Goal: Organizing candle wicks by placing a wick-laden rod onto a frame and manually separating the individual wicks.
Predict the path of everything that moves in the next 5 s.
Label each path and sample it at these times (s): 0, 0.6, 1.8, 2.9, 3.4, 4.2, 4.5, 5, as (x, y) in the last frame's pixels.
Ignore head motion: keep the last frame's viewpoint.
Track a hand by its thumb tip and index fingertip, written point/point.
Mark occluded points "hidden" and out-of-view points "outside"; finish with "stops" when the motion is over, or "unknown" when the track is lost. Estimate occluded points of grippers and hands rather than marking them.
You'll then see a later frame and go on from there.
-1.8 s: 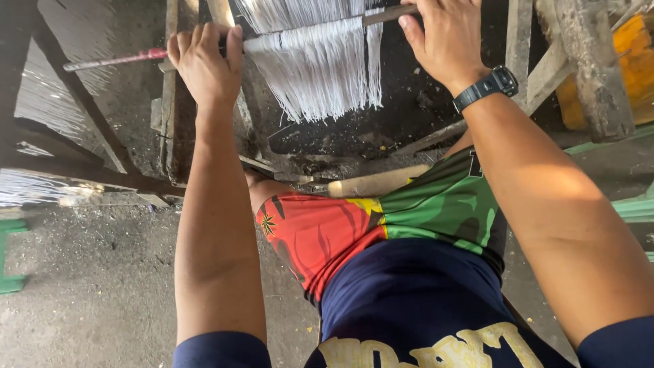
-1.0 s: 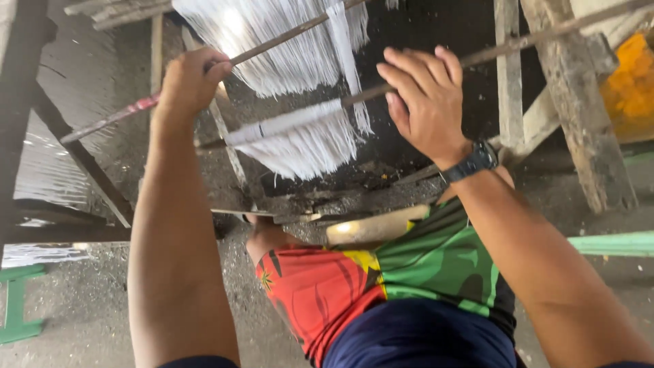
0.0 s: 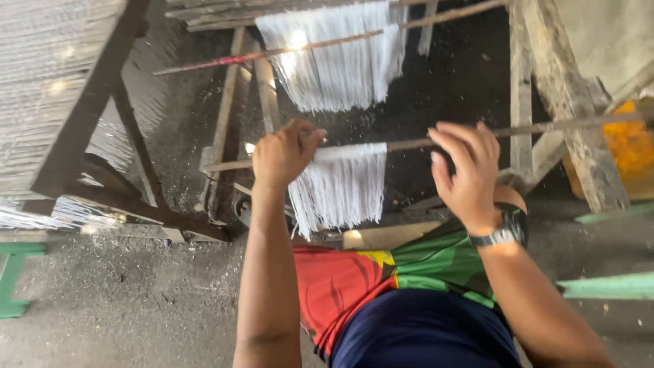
small bunch of white wicks: hidden (372, 171) (414, 191) (424, 179) (428, 179) (421, 182) (416, 184) (453, 156)
left hand: (322, 136)/(308, 134) (318, 132)/(302, 122) (398, 199)/(398, 194) (388, 220)/(391, 217) (427, 192)/(422, 182) (408, 188)/(411, 195) (407, 189)/(412, 194) (374, 195)/(387, 196)
right hand: (435, 152)/(428, 132) (395, 156)/(396, 154) (405, 206)/(408, 196) (416, 196)/(409, 190) (425, 192)/(422, 192) (429, 193)/(421, 191) (435, 192)/(422, 192) (473, 140)/(464, 147)

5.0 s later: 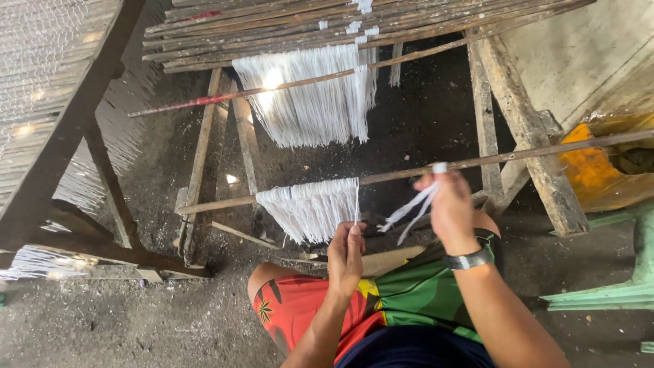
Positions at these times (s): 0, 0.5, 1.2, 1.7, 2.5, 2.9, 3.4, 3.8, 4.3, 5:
small bunch of white wicks: (420, 199) (467, 188) stops
small bunch of white wicks: hidden (351, 218) (354, 206) (381, 221) (395, 207) (364, 203) (362, 224) (374, 231) (378, 229) (404, 216)
left hand: (352, 228)/(366, 229) (375, 239)/(386, 244) (341, 209)/(335, 192) (387, 212)/(387, 204) (380, 226)/(385, 223) (343, 212)/(347, 202) (370, 220)/(368, 213) (362, 217)/(365, 219) (370, 223)/(370, 221) (375, 230)/(378, 225)
right hand: (443, 171)/(434, 178) (402, 208)/(396, 203) (389, 185)/(386, 185) (392, 207)/(391, 196) (368, 197)/(368, 194) (348, 197)/(350, 195) (364, 202)/(365, 194) (371, 200)/(368, 195) (387, 206)/(382, 199) (417, 182)/(411, 184)

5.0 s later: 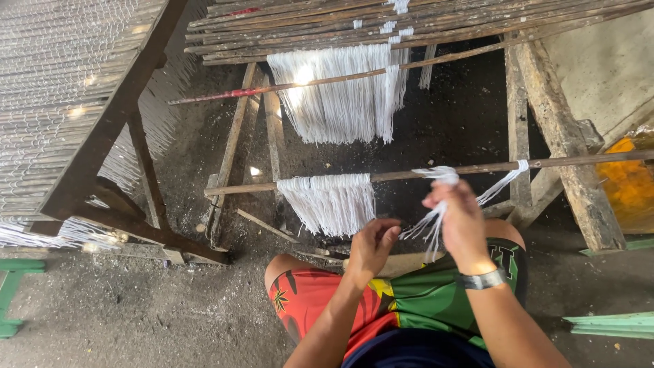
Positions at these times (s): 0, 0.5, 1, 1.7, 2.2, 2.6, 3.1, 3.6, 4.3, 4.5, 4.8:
small bunch of white wicks: (437, 210) (482, 191) stops
small bunch of white wicks: hidden hidden (370, 200) (393, 213) (398, 211) (401, 202) (399, 204) (407, 210) (402, 217) (404, 217) (401, 204)
left hand: (398, 229)/(400, 226) (388, 224)/(390, 217) (357, 211)/(361, 200) (369, 207)/(363, 195) (375, 204)/(374, 197) (384, 195)/(363, 169) (377, 201)/(371, 183) (377, 217)/(369, 212) (391, 225)/(391, 212) (408, 227)/(400, 211) (404, 210)/(391, 202)
right hand: (445, 185)/(438, 186) (443, 248)/(448, 244) (374, 196)/(377, 188) (406, 190)/(407, 190) (411, 191)/(411, 192) (412, 194)/(409, 182) (390, 194)/(388, 194) (404, 197)/(394, 193) (413, 211)/(408, 204) (412, 212)/(408, 204) (418, 206)/(415, 198)

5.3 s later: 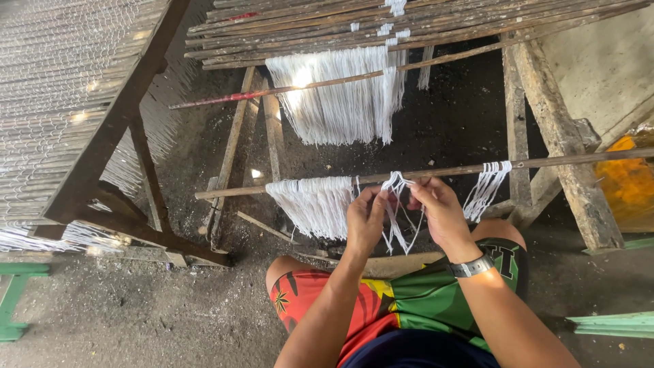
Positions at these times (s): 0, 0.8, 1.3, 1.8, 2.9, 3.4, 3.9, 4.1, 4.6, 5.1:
left hand: (386, 192)/(395, 194) (384, 205)/(388, 199) (391, 205)/(385, 203) (393, 208)/(388, 206) (387, 207)/(396, 213) (393, 219)/(392, 214) stops
right hand: (412, 186)/(412, 187) (402, 201)/(402, 192) (411, 206)/(404, 201) (407, 213)/(408, 212) (402, 202)/(399, 194) (390, 213)/(392, 196) (391, 213)/(393, 207) (395, 209)/(394, 208) (405, 204)/(402, 206) (398, 217)/(398, 210)

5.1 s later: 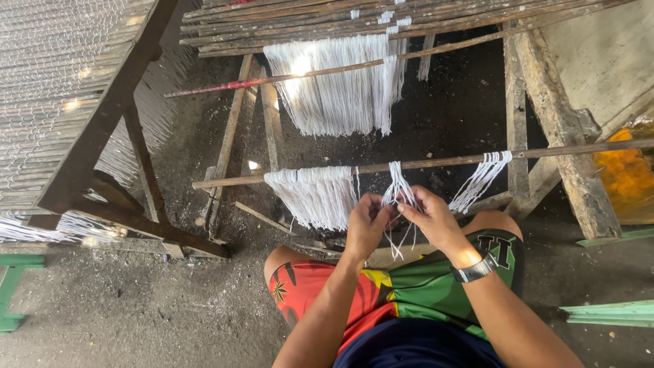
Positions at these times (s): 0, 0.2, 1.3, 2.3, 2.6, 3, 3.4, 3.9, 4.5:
small bunch of white wicks: (398, 204) (396, 204) (406, 201) (406, 192) (407, 198) (408, 193) (435, 200) (424, 208) (409, 206)
thin twisted bunch of white wicks: hidden hidden (389, 203) (388, 210) (385, 200) (381, 193) (375, 199) (389, 182) (389, 182)
left hand: (389, 209)/(388, 207) (379, 203)/(378, 202) (401, 244)/(395, 232) (389, 186)/(396, 194) (388, 188)/(386, 193) (389, 213)/(381, 213) (377, 237)/(371, 235) (423, 212)/(416, 200) (399, 203)/(402, 192)
right hand: (397, 206)/(397, 200) (399, 207)/(397, 198) (400, 201)/(393, 197) (393, 195)/(393, 183) (398, 185)/(397, 184) (397, 189)/(394, 185) (437, 186)/(428, 182) (423, 214)/(425, 203) (434, 196)/(430, 189)

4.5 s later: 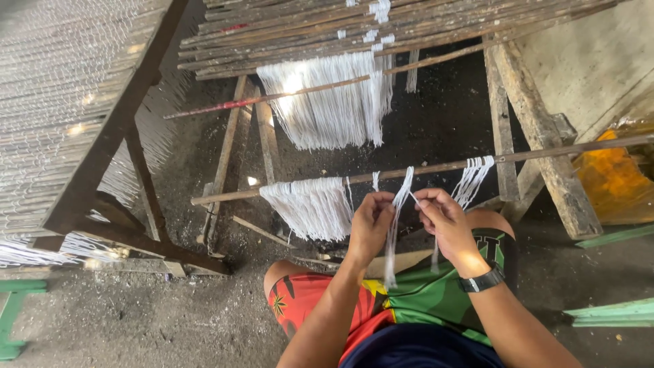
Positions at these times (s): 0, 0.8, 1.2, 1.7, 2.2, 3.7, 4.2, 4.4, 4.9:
small bunch of white wicks: (399, 213) (409, 214) (417, 218) (430, 210) (416, 212) stops
left hand: (389, 210)/(391, 199) (389, 215)/(394, 210) (392, 218)/(399, 220) (373, 210)/(386, 216) (412, 203)/(408, 199) (405, 208)/(411, 207) (403, 218)/(403, 214) (399, 218)/(401, 216) (405, 223)/(407, 221)
right hand: (422, 202)/(418, 195) (413, 197)/(414, 192) (417, 204)/(411, 198) (430, 195)/(424, 195) (421, 198)/(422, 197) (423, 197)/(422, 191) (416, 202)/(413, 199) (419, 201)/(415, 199) (409, 216)/(415, 204)

